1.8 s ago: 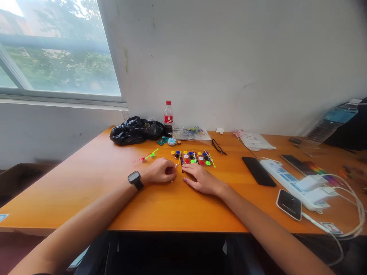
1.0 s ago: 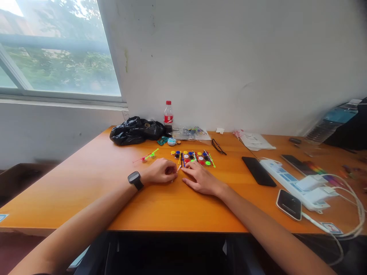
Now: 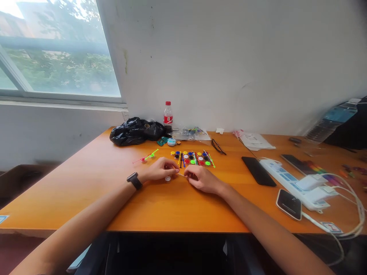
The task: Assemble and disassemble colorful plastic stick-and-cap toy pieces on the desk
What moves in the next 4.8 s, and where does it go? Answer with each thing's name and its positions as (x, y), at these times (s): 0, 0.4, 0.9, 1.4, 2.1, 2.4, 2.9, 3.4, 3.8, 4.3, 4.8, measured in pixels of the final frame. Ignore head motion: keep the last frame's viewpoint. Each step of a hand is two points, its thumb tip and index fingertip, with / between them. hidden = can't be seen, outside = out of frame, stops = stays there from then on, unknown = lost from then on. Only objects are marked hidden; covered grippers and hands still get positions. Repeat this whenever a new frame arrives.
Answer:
white plastic stick: (181, 175) (186, 170) (189, 173) (188, 177) (190, 177) stops
white plastic cap: (168, 179) (170, 178) (180, 177) (181, 177) (183, 176) stops
left hand: (180, 170)/(178, 174) (173, 182)/(177, 178) (182, 183)/(179, 178) (184, 181)/(181, 177) (186, 180)/(184, 175) stops
right hand: (189, 178)/(186, 179) (192, 173)/(184, 170) (191, 173)/(188, 174) (183, 178)/(183, 178) (182, 177)/(185, 176) stops

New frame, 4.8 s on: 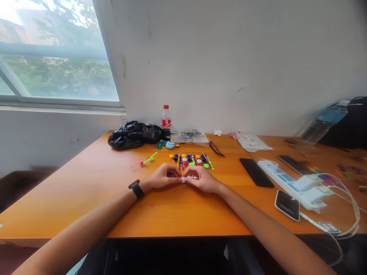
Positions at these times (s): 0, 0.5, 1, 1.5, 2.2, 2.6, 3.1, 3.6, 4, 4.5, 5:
white plastic stick: (190, 178) (190, 177) (191, 177) (190, 178) (190, 177) (190, 177) (190, 179) (190, 172) (182, 171) (179, 179) (181, 181)
right hand: (182, 180)/(184, 179) (182, 182)/(186, 180) (182, 182)/(187, 180) (183, 182)/(187, 180) (184, 182)/(187, 182) (185, 182)/(187, 182) (184, 182)/(186, 181) (187, 175)/(185, 175) (186, 172)/(183, 172) (183, 180)/(184, 179) (185, 181)/(184, 180)

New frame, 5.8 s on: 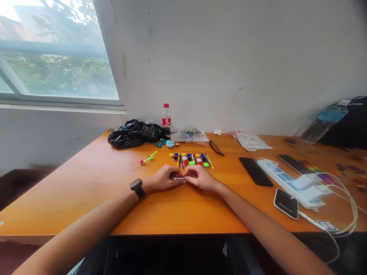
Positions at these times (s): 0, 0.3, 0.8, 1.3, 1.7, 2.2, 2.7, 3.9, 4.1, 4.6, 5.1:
left hand: (186, 182)/(181, 182) (186, 181)/(179, 183) (186, 182)/(179, 183) (186, 182)/(179, 183) (187, 183)/(179, 182) (187, 183)/(179, 182) (186, 183)/(181, 181) (186, 182)/(182, 180) (186, 179)/(182, 179) (186, 177)/(185, 174) (185, 178)/(183, 177)
right hand: (184, 179)/(186, 179) (186, 180)/(187, 181) (186, 179)/(187, 181) (185, 179)/(187, 182) (185, 180)/(188, 182) (185, 180)/(188, 182) (186, 181)/(190, 183) (187, 180)/(186, 181) (186, 176)/(185, 177) (186, 173)/(188, 170) (183, 175)/(186, 176)

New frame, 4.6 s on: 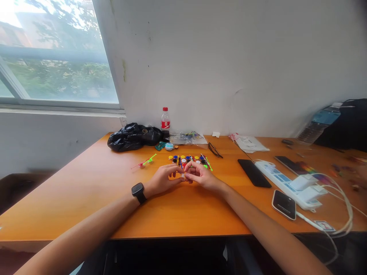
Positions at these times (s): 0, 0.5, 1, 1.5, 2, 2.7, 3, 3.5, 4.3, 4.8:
white plastic stick: (183, 176) (182, 177) (181, 178) (184, 183) (181, 185) (181, 185) (181, 185) (183, 187) hidden hidden
white plastic cap: (183, 176) (183, 178) (182, 179) (182, 182) (182, 185) (182, 185) (182, 185) (183, 186) hidden hidden
left hand: (185, 179)/(184, 176) (184, 180)/(182, 179) (185, 186)/(181, 180) (185, 184)/(182, 181) (176, 163)/(179, 167) (181, 171)/(181, 174) (184, 176)/(182, 176) (186, 186)/(187, 176) (166, 174)/(169, 175) (159, 161)/(163, 158)
right hand: (185, 175)/(187, 172) (183, 177)/(186, 178) (183, 179)/(185, 180) (184, 175)/(185, 178) (188, 164)/(193, 174) (187, 168)/(192, 177) (186, 171)/(193, 179) (186, 172)/(193, 179) (186, 174)/(192, 180) (186, 175)/(192, 181)

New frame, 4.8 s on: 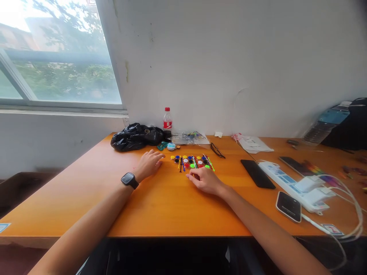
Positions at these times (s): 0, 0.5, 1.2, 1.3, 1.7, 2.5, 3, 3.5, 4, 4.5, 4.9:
yellow plastic stick: (178, 164) (178, 164) (178, 164) (178, 164) (178, 164) (178, 171) (178, 176) (180, 180) stops
yellow plastic cap: (173, 157) (173, 157) (173, 157) (173, 157) (173, 157) (173, 157) (173, 157) (174, 162) (176, 167) (177, 173) (180, 175)
left hand: (161, 161)/(165, 158) (161, 158)/(156, 160) (164, 159)/(164, 154) (169, 162)/(171, 158) (178, 174)/(180, 175) (181, 181)/(182, 181) (177, 169)/(176, 154) (178, 171)/(178, 159) (176, 170)/(177, 163) (176, 174)/(182, 173) (182, 177)/(186, 175)
right hand: (188, 176)/(194, 181) (188, 177)/(193, 183) (187, 178)/(192, 183) (187, 179)/(191, 183) (187, 180)/(189, 184) (185, 183)/(180, 178) (184, 183)/(178, 181) (183, 186)/(179, 183) (185, 184)/(185, 185) (187, 185)/(185, 187) (185, 182)/(185, 182)

